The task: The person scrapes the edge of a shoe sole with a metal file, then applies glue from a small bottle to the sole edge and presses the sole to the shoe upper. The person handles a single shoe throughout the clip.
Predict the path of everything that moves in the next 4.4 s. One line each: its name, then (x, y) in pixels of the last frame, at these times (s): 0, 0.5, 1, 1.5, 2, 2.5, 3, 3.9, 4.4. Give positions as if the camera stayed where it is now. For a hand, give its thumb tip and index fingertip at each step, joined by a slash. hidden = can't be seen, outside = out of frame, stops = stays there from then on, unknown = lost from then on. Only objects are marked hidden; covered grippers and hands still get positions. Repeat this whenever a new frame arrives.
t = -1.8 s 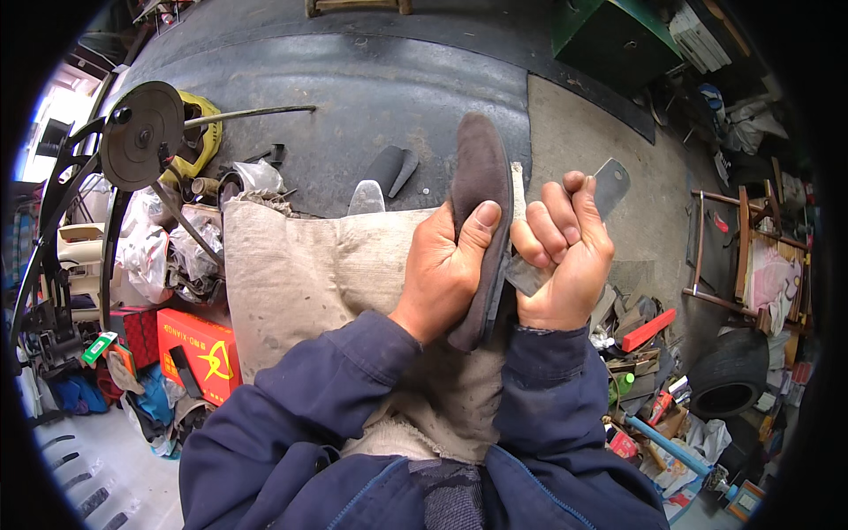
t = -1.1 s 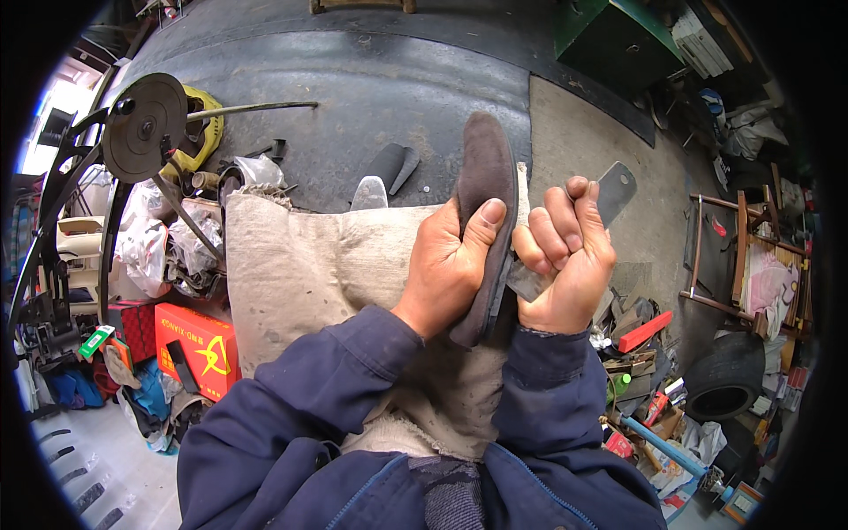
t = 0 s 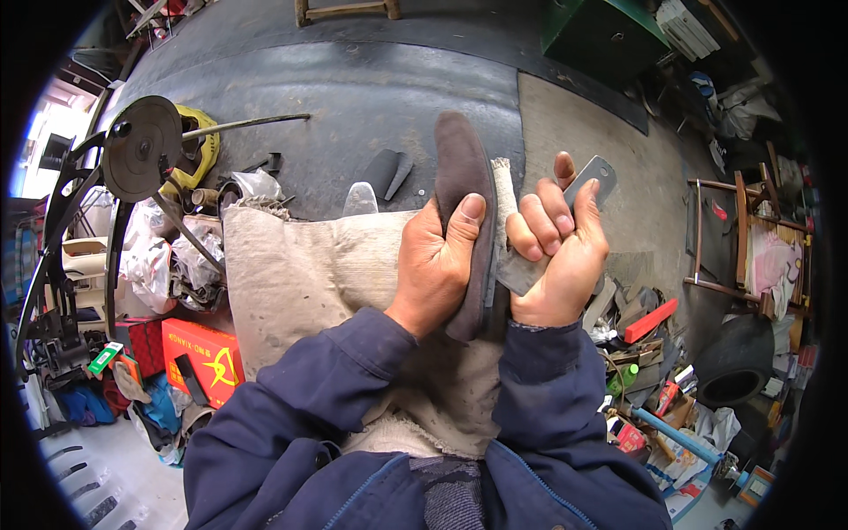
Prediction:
flat metal file blade: (556, 225) (556, 235) (560, 243) (561, 248) (562, 250) (564, 253) (562, 254) (577, 245) (580, 233)
right hand: (600, 179)/(563, 153) (587, 185)/(567, 175) (588, 194)/(571, 191) (587, 200)/(570, 198) (590, 206)/(569, 202) (591, 212)/(568, 215) (586, 213)/(563, 219) (613, 204)/(591, 203) (620, 192)/(595, 191)

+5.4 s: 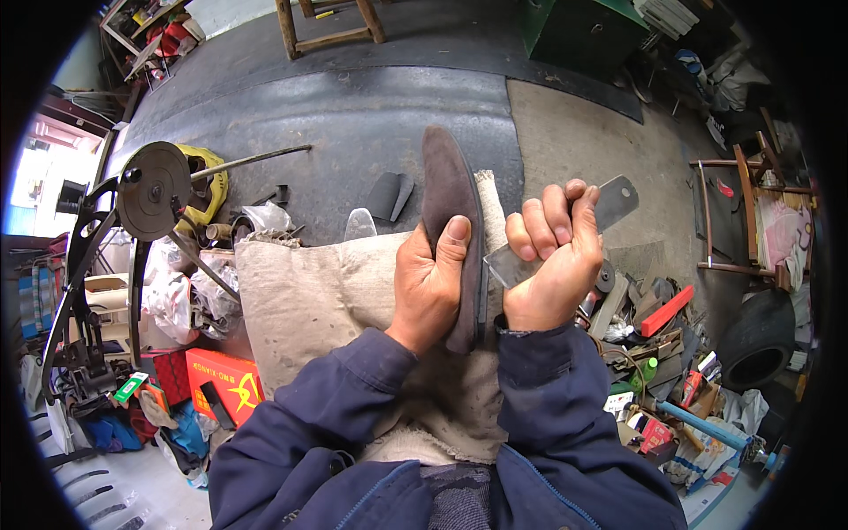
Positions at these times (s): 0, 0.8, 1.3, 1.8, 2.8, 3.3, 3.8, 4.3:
flat metal file blade: (560, 231) (555, 237) (557, 246) (556, 253) (550, 255) (557, 270) (560, 274) (556, 291)
left hand: (460, 223)/(475, 216) (462, 219)/(479, 216) (465, 217)/(481, 215) (465, 215)/(483, 212) (470, 216)/(483, 225) (463, 208)/(476, 223) (453, 207)/(473, 221) (449, 203)/(474, 213)
right hand: (602, 187)/(574, 185) (588, 187)/(562, 191) (591, 195)/(563, 201) (587, 203)/(557, 215) (573, 212)/(545, 229) (583, 232)/(551, 251) (517, 271)/(500, 250) (502, 311)/(507, 303)

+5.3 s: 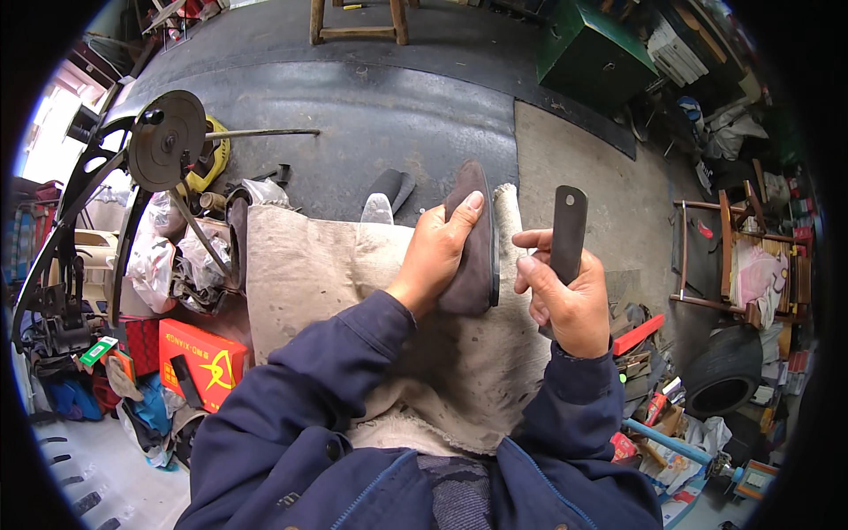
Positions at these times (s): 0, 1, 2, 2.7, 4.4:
dark brown suede shoe: (470, 241) (476, 233) (482, 230) stops
flat metal file blade: (563, 261) (567, 234) (546, 226) (552, 231) (555, 238)
left hand: (477, 195)/(492, 220) (488, 238)/(499, 242) (483, 213)/(488, 245) stops
right hand: (526, 264)/(522, 242) (601, 197)/(572, 178) (583, 191)/(557, 172) (587, 194)/(564, 183) (589, 204)/(567, 219)

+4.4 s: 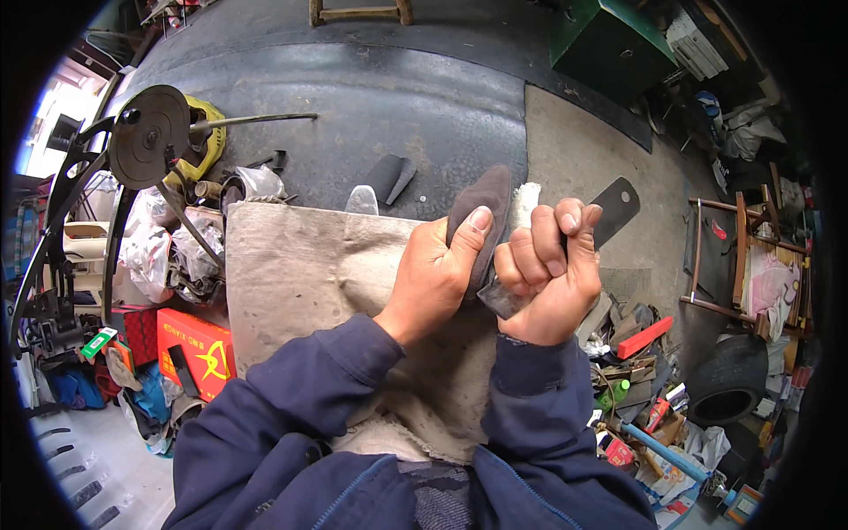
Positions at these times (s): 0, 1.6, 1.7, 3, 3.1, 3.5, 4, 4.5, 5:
flat metal file blade: (559, 246) (574, 240) (573, 240) (575, 239) (574, 241) (570, 237) (568, 237) (570, 234) (562, 229)
right hand: (602, 208)/(574, 226) (630, 207)/(597, 216) (630, 205)/(595, 215) (626, 202)/(590, 221) (625, 204)/(590, 223) (618, 197)/(583, 225) (620, 197)/(579, 230) (633, 187)/(585, 155) (608, 178)/(577, 207)

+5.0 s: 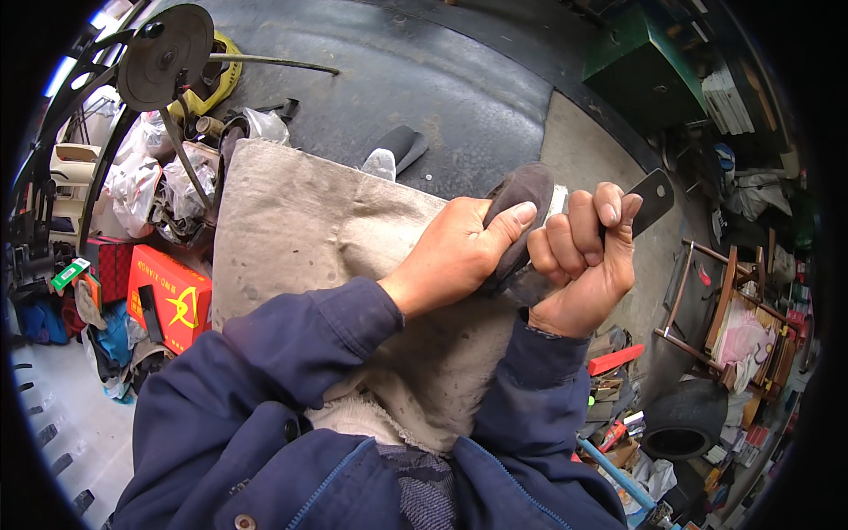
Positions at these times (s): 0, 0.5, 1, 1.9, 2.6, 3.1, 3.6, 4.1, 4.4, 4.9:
dark brown suede shoe: (517, 225) (512, 222) (507, 230) (391, 254) (408, 392) (440, 356) (398, 331) (376, 319) (372, 313) (370, 305)
flat metal file blade: (591, 238) (583, 232) (600, 257) (519, 303) (564, 392) (540, 357) (517, 296) (496, 263) (484, 251) (477, 245)
left hand: (526, 209)/(507, 248) (525, 201)/(510, 240) (518, 192)/(521, 231) (388, 182)/(418, 230) (433, 384)/(449, 385) (450, 322)/(470, 339) (414, 301)/(431, 316) (385, 269)/(398, 307) (379, 262)/(391, 298) (376, 260)/(389, 297)
right hand: (644, 202)/(612, 222) (628, 199)/(582, 226) (644, 217)/(623, 223) (442, 307)/(485, 234) (650, 353)/(559, 345) (603, 306)/(554, 286) (581, 238)/(540, 218) (563, 203)/(525, 175) (549, 192)/(510, 170) (540, 184)/(499, 162)

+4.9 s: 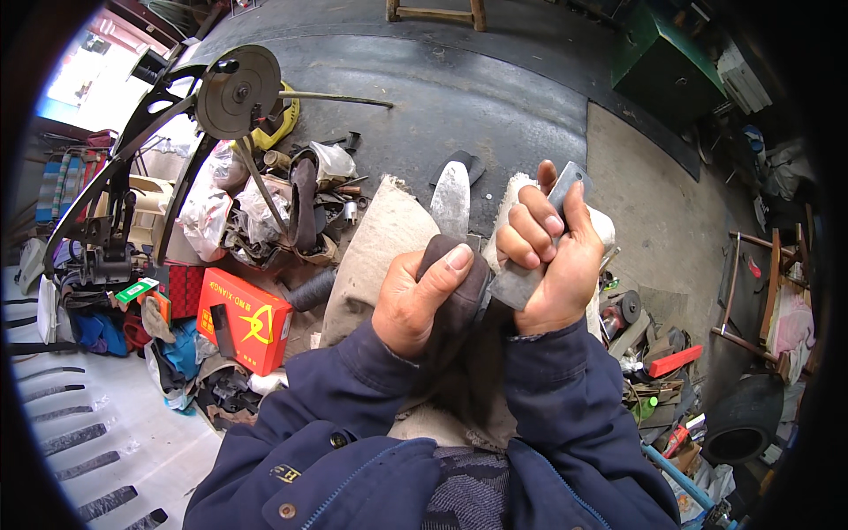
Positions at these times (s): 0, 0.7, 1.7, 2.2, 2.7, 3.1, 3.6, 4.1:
right hand: (582, 180)/(548, 166) (572, 179)/(542, 168) (576, 181)/(557, 198) (579, 178)/(559, 203) (575, 177)/(560, 205) (580, 174)/(561, 204) (578, 164)/(563, 211) (571, 168)/(558, 222)

